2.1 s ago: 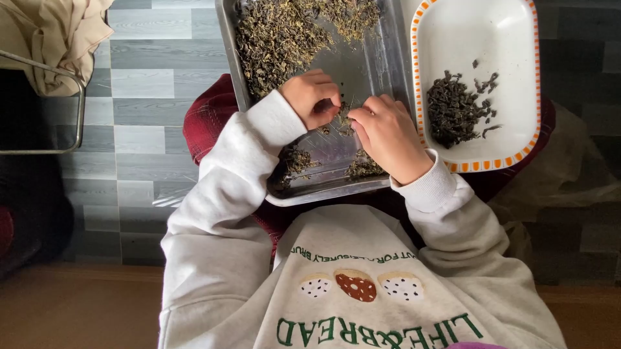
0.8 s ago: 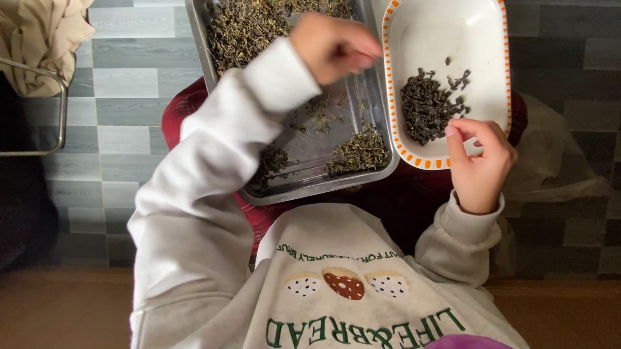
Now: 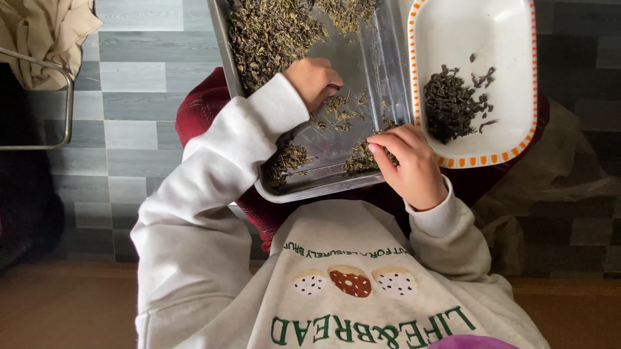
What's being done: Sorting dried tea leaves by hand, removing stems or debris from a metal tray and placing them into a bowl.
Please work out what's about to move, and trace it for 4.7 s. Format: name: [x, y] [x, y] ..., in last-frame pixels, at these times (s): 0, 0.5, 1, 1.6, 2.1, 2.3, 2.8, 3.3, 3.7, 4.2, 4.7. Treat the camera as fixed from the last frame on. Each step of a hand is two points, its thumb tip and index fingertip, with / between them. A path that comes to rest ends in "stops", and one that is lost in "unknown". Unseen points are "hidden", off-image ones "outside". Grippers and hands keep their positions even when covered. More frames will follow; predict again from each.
small scatter of dried tea leaves: [339, 112] [339, 112] [337, 119] [335, 126] [368, 140] [376, 140] hidden hidden hidden hidden hidden
left hand: [336, 87]/[332, 92] [343, 90]/[335, 86] [452, 124]/[448, 120] [366, 136]/[346, 82] [389, 146]/[385, 101] [386, 155]/[393, 120] [367, 141]/[364, 103] [375, 165]/[391, 135] [242, 103]/[257, 86] [226, 144]/[206, 136] [271, 128]/[261, 112]
right hand: [370, 145]/[370, 141] [382, 150]/[378, 149] [449, 141]/[446, 139] [365, 185]/[365, 176] [367, 182]/[367, 175] [367, 182]/[366, 176] [369, 183]/[368, 179] [368, 183]/[367, 178] [377, 182]/[375, 175] [398, 163]/[390, 168] [388, 171]/[389, 167]

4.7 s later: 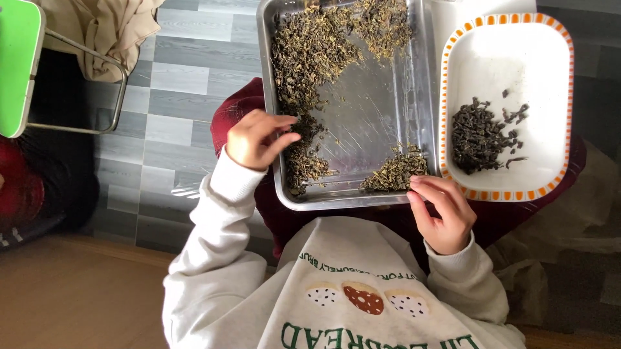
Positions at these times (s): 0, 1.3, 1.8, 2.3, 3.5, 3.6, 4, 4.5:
left hand: [302, 134]/[294, 118] [304, 116]/[312, 115] [304, 113]/[311, 108] [321, 129]/[326, 125] [481, 135]/[494, 133] [469, 124]/[485, 124] [281, 75]/[288, 59] [338, 87]/[348, 29]
right hand: [410, 189]/[411, 185] [406, 196]/[400, 194] [406, 195]/[401, 193] [409, 200]/[404, 197] [531, 208]/[549, 200] [530, 206]/[552, 196] [532, 204]/[568, 196] [534, 205]/[571, 196]

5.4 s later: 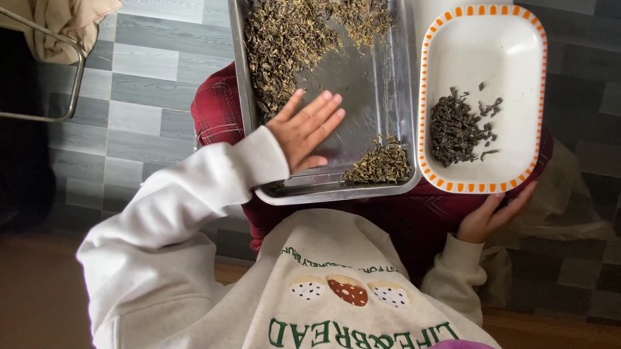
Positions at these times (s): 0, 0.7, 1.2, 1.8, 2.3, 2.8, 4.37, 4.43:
pinch of dried tea leaves: hidden hidden hidden hidden hidden hidden [340, 13] [349, 51]
left hand: [332, 164]/[346, 113] [314, 183]/[326, 141] [308, 177]/[304, 123] [328, 135]/[316, 87] [339, 21]/outside [331, 12]/outside [356, 34]/[359, 27] [358, 53]/[361, 46]

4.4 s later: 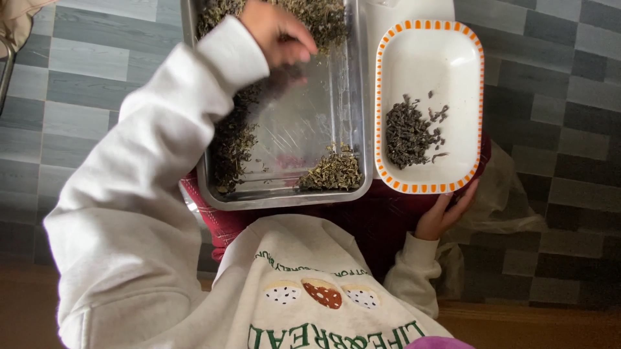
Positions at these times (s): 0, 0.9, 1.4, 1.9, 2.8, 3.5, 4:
pinch of dried tea leaves: [303, 56] [299, 128] [301, 132] [303, 139] stops
left hand: [313, 60]/[315, 53] [285, 122]/[305, 109] [294, 130]/[299, 121] [297, 120]/[299, 113] [299, 127]/[303, 119] [302, 135]/[298, 131] [298, 119]/[299, 121]
right hand: [452, 191]/[480, 183] [452, 193]/[479, 185] [450, 193]/[478, 185] [352, 175]/[362, 159] [320, 147]/[320, 142] [324, 145]/[322, 141] [332, 151]/[333, 153]

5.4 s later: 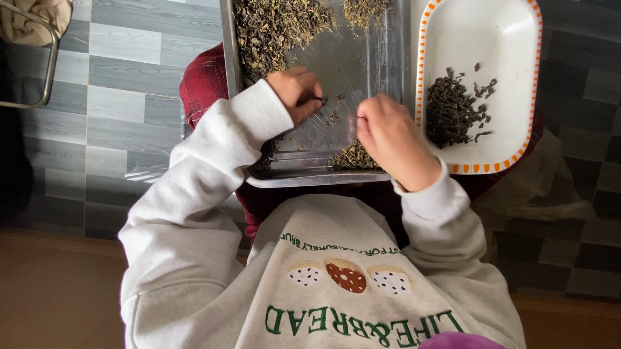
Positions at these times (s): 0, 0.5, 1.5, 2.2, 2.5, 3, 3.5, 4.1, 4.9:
left hand: [318, 102]/[316, 98] [324, 119]/[320, 108] [327, 119]/[323, 111] [327, 112]/[320, 104] [322, 111]/[314, 103] [326, 110]/[320, 103] [444, 109]/[445, 105] [370, 83]/[371, 84] [335, 110]/[339, 107]
right hand: [366, 119]/[364, 119] [441, 107]/[443, 103] [373, 118]/[372, 103] [341, 116]/[344, 115] [343, 114]/[347, 117] [420, 107]/[419, 104] [490, 113]/[487, 111] [393, 120]/[394, 115] [405, 106]/[410, 107]

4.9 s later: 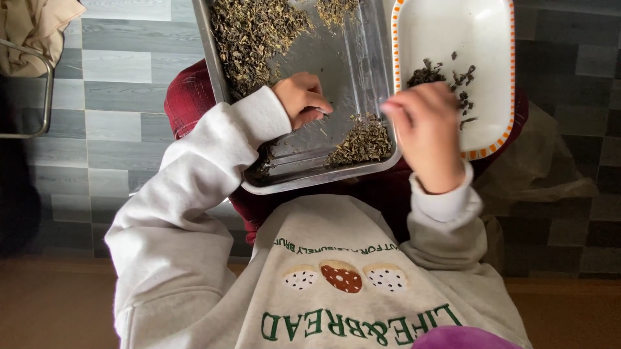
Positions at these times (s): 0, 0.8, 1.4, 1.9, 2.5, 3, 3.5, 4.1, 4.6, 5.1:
small clump of dried tea leaves: hidden hidden hidden hidden hidden hidden hidden [282, 10] [324, 116] [319, 120]
left hand: [322, 113]/[325, 110] [413, 76]/[434, 81] [287, 38]/[310, 31] [296, 104]/[298, 77] [350, 169]/[347, 117] [352, 168]/[358, 117] [305, 52]/[309, 21] [283, 9]/[285, 4] [332, 116]/[330, 113] [313, 112]/[330, 106]
right hand: [385, 104]/[391, 104] [617, 308]/[581, 239] outside outside/[600, 322] [359, 185]/[356, 175] [354, 185]/[355, 176] [359, 183]/[357, 176] [360, 185]/[361, 177] [357, 185]/[354, 176] [349, 147]/[348, 138]

